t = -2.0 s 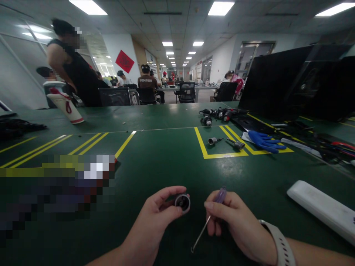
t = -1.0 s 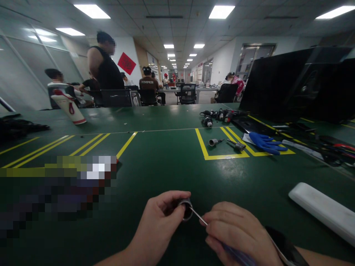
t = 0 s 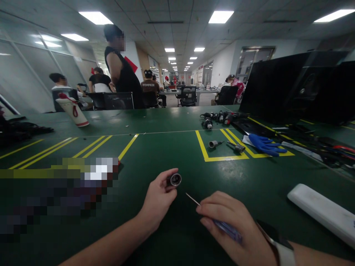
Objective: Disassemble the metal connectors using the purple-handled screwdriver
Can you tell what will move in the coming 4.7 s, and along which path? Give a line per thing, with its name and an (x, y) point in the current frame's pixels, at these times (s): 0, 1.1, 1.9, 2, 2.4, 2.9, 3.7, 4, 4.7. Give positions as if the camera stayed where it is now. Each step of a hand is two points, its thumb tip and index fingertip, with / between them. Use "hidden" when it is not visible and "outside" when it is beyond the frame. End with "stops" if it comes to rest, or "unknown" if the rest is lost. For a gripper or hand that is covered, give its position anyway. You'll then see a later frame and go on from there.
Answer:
round metal connector: (174, 180) (182, 159) (184, 162) stops
purple-handled screwdriver: (212, 218) (207, 162) stops
left hand: (179, 188)/(178, 170) (190, 161)/(186, 162) (191, 163)/(188, 165) stops
right hand: (206, 221)/(198, 219) (202, 159)/(198, 162) (202, 158)/(196, 163) (201, 160)/(197, 165) (203, 159)/(197, 164) (201, 161)/(197, 166) (202, 159)/(197, 163) (201, 161)/(197, 165) (201, 161)/(197, 165)

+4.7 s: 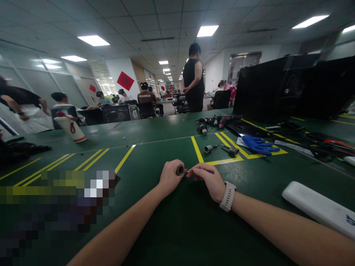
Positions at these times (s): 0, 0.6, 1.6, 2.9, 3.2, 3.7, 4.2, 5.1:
left hand: (186, 170)/(183, 173) (186, 169)/(182, 171) (187, 171)/(183, 172) (188, 174)/(186, 174) stops

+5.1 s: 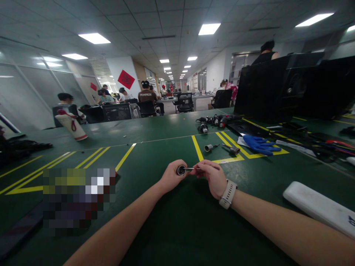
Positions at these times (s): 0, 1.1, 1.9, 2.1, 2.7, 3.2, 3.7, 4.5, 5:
right hand: (198, 164)/(195, 169) (196, 168)/(191, 174) (195, 166)/(190, 170) (195, 166)/(190, 169) (194, 166)/(190, 171) stops

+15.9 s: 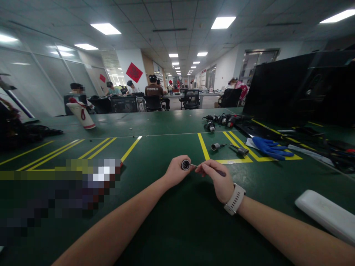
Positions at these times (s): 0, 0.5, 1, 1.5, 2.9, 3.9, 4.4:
right hand: (203, 164)/(198, 170) (200, 168)/(196, 175) (201, 165)/(196, 170) (200, 166)/(194, 170) (200, 165)/(194, 168) (201, 165)/(196, 169) (197, 171)/(195, 169)

